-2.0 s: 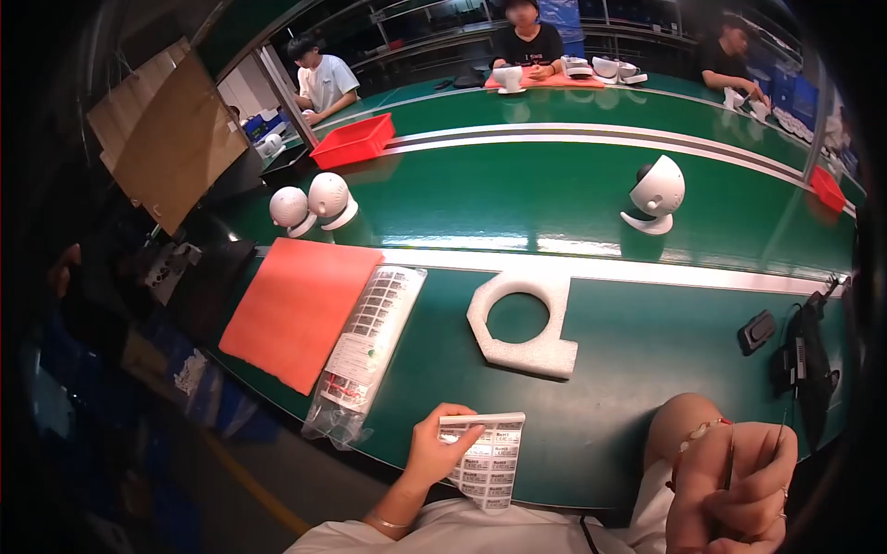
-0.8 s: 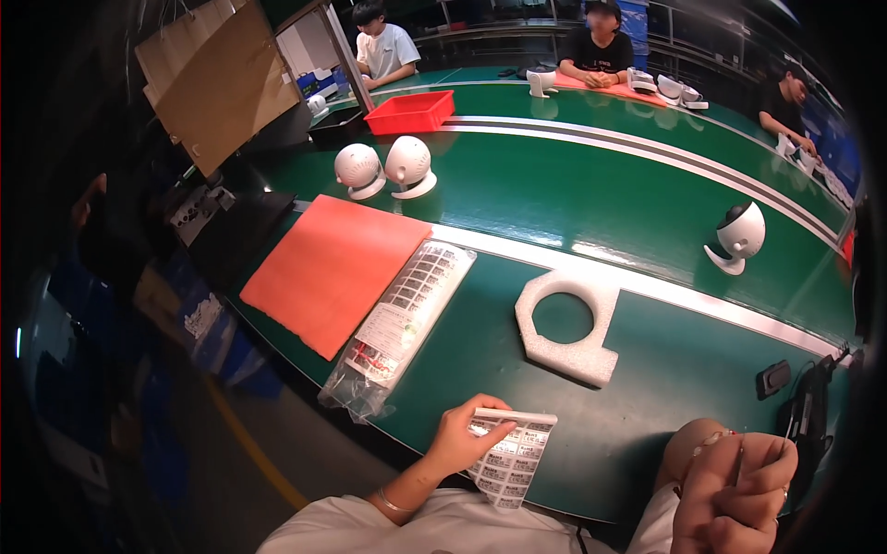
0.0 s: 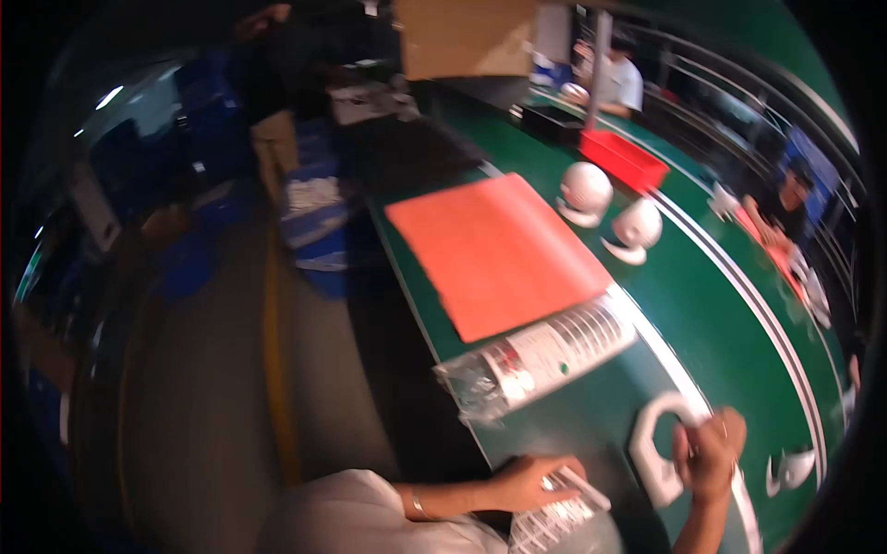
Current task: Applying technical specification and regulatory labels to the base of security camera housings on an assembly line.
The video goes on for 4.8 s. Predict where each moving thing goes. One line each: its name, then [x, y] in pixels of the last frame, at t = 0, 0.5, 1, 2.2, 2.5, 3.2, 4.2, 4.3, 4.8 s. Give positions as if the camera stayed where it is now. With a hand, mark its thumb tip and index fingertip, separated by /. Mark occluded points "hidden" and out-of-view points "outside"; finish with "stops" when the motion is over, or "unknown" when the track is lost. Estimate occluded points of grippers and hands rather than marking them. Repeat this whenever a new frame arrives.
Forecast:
sheet of printed labels: [554, 517] [545, 517] [550, 510] [557, 506] [581, 498] [612, 511] [616, 509] [616, 512] [598, 522]
black tweezers: [692, 446] [645, 314] [632, 288] [749, 450] [716, 454] [654, 516] [658, 531] [659, 533] [667, 523]
white round security camera: [635, 230] [635, 230] [658, 246] [723, 416] [691, 431] stops
left hand: [575, 493]/[578, 475] [557, 497]/[561, 483] [555, 493]/[556, 480] [564, 474]/[573, 460] [586, 467]/[592, 459] [618, 485]/[620, 478] [609, 492]/[632, 457] [609, 497]/[634, 460] [595, 500]/[589, 490]
right hand: [679, 430]/[688, 447] [651, 316]/[650, 295] [643, 295]/[641, 276] [722, 456]/[729, 447] [694, 451]/[708, 443] [634, 506]/[642, 502] [630, 517]/[645, 508] [630, 519]/[644, 511] [651, 510]/[664, 503]

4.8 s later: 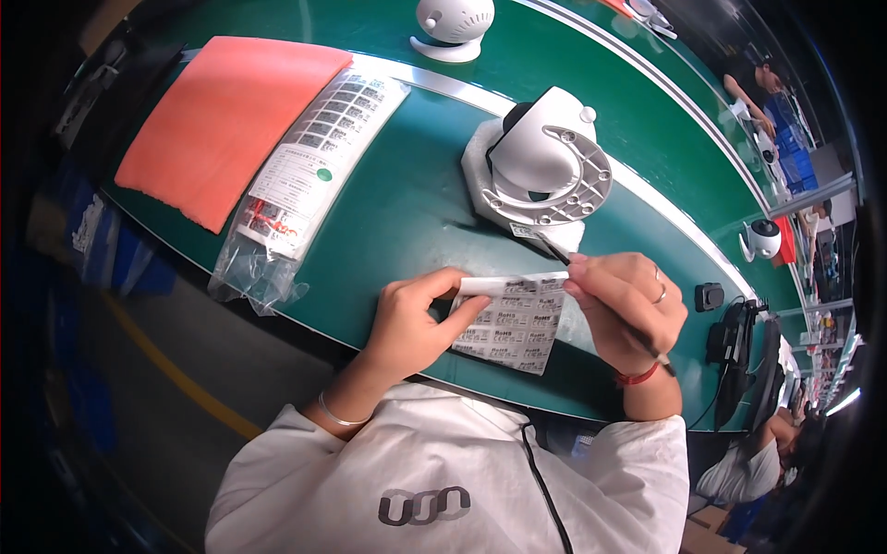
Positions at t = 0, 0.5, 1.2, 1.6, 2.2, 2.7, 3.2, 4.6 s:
sheet of printed labels: [510, 323] [499, 336] stops
black tweezers: [599, 298] [555, 287] [558, 282] [554, 280] [583, 252] [526, 283] [592, 174] [616, 154]
white round security camera: [552, 157] [552, 157] [552, 157] [552, 157] [552, 157] [552, 157] [554, 147] [753, 188]
white round security camera: [455, 22] [455, 22] [455, 22] [455, 22] [455, 22] [455, 22] [455, 22] [636, 110]
left hand: [485, 300]/[468, 291] [467, 322]/[451, 315] [466, 320]/[452, 314] [466, 321]/[450, 315] [468, 321]/[451, 315] [469, 323]/[447, 317] [468, 319]/[448, 314] [466, 318]/[452, 309]
right hand: [563, 285]/[574, 275] [532, 263]/[538, 248] [531, 257]/[538, 242] [530, 255]/[536, 246] [543, 240]/[553, 226] [511, 252]/[517, 243] [568, 176]/[578, 148] [625, 158]/[621, 142]

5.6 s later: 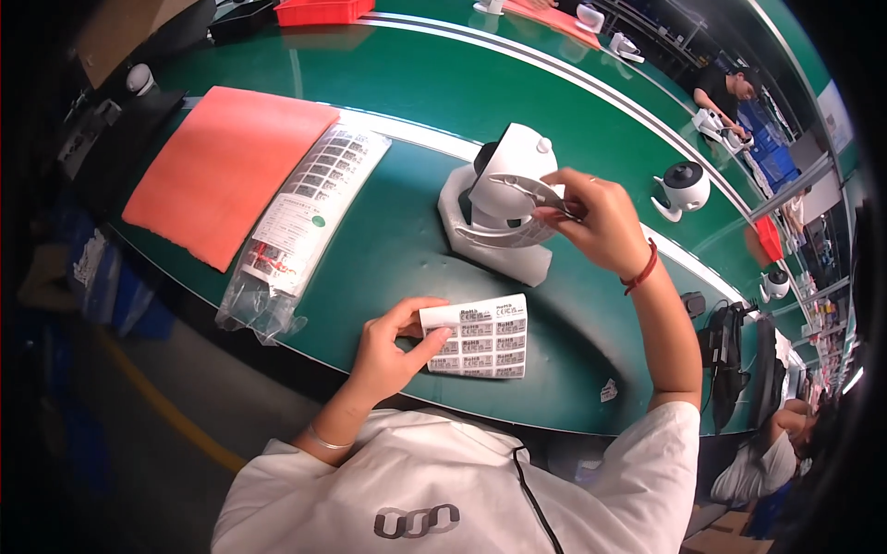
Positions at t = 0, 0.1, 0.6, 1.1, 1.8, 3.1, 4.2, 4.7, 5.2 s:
sheet of printed labels: [480, 337] [478, 328] [464, 334] [456, 332] [460, 325] [452, 367] stops
black tweezers: [561, 206] [574, 227] [501, 331] [588, 283] [554, 330] [509, 300] [495, 302] [538, 316] [539, 195]
left hand: [446, 329]/[441, 306] [444, 321]/[440, 301] [458, 310]/[457, 300] [442, 304]/[444, 299] [445, 312]/[444, 273] [443, 343]/[443, 306] [441, 340]/[442, 313] stops
right hand: [544, 216]/[548, 191] [534, 236]/[544, 199] [480, 313]/[489, 307] [536, 306]/[542, 285] [502, 316]/[499, 302] [506, 284]/[498, 258] [487, 270]/[485, 252] [517, 287]/[514, 275] [527, 210]/[540, 195]

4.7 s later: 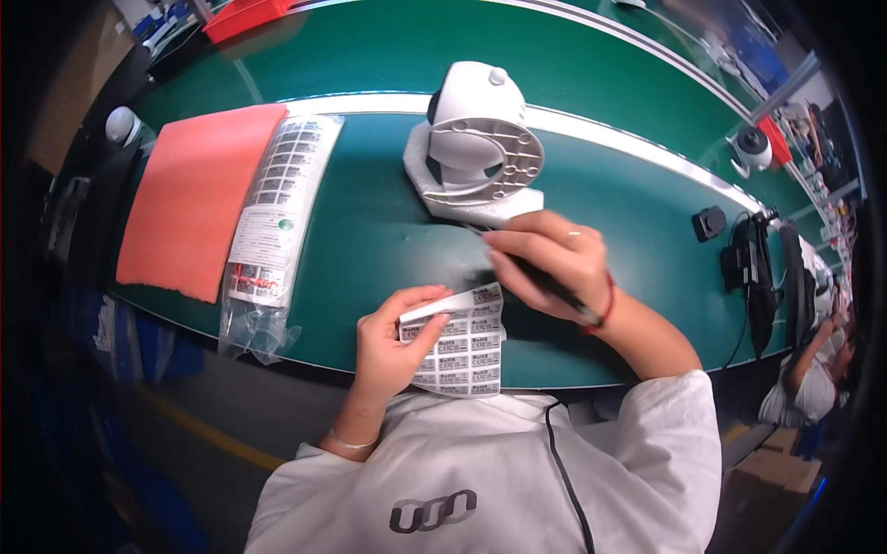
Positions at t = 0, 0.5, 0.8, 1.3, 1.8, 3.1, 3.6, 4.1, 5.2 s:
sheet of printed labels: [457, 343] [462, 343] [460, 342] [454, 340] [450, 336] [462, 333] [476, 314] [632, 88] [563, 81]
black tweezers: [536, 276] [510, 134] [549, 90] [546, 99] [566, 96] [570, 103] [543, 224] hidden [597, 111]
white round security camera: [481, 136] [476, 128] [556, 41] [592, 67] [602, 71] [689, 99] stops
left hand: [443, 317]/[437, 290] [447, 312]/[443, 290] [445, 314]/[442, 291] [442, 310]/[438, 287] [437, 306]/[433, 281] [442, 308]/[418, 261] [472, 294]/[474, 243] [671, 65]/outside [719, 285]/[709, 221]
right hand: [506, 245]/[498, 234] [500, 154]/[512, 133] [548, 89]/[556, 83] [547, 99]/[566, 82] [567, 104]/[578, 98] [542, 108]/[548, 100] [533, 282]/[527, 231] [633, 125]/[631, 109] [582, 88]/[575, 96]

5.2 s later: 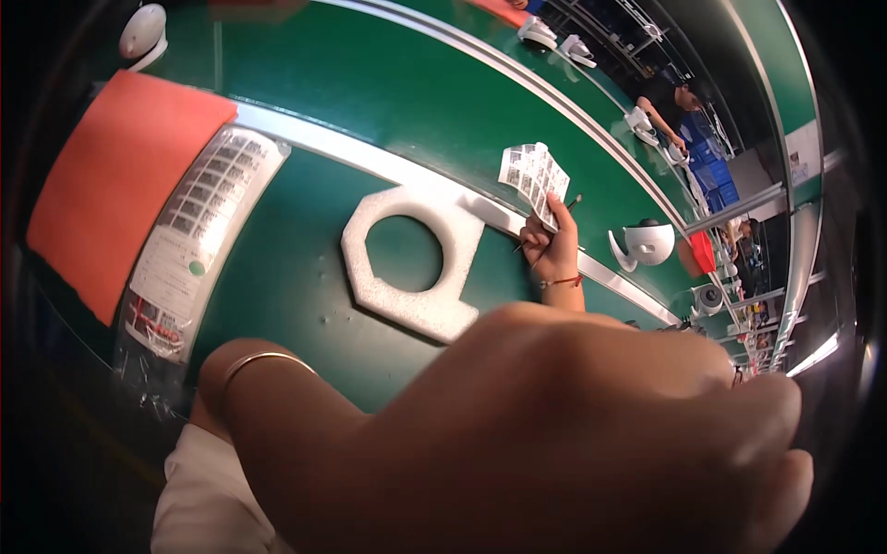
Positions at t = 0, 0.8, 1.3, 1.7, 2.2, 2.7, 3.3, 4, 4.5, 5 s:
left hand: [682, 481]/[690, 437] [479, 526]/[519, 461] outside outside unknown

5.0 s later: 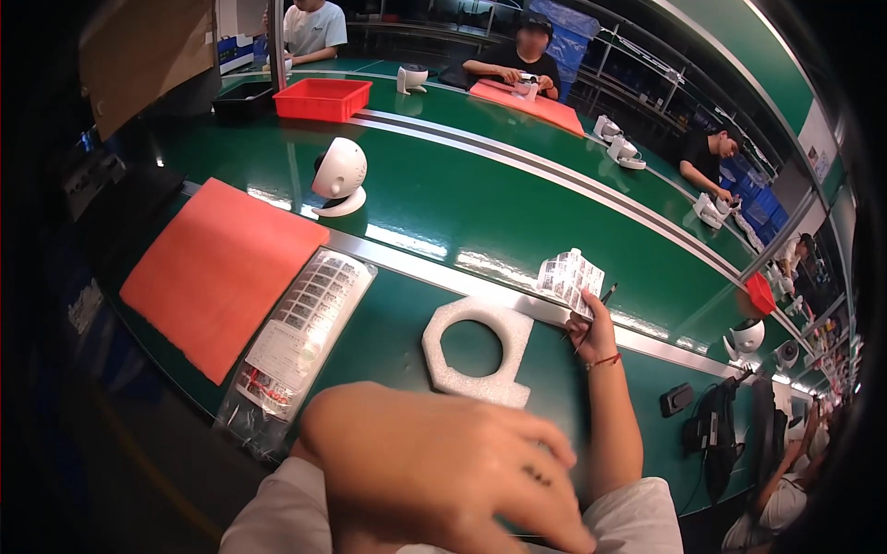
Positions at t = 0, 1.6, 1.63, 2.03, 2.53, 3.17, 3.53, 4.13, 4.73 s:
sheet of printed labels: [571, 281] [570, 282] [570, 282] [569, 281] [543, 310] [455, 499] [460, 493] stops
black tweezers: [601, 301] [600, 302] [600, 302] [600, 303] [603, 303] [550, 394] [488, 281] [514, 254] [526, 367]
white round security camera: [340, 176] [340, 176] [340, 176] [340, 176] [340, 176] [340, 176] [340, 176] [507, 207] [532, 420]
left hand: outside outside outside outside [579, 465]/[622, 348] [436, 482]/[444, 468] [444, 481]/[439, 472] stops

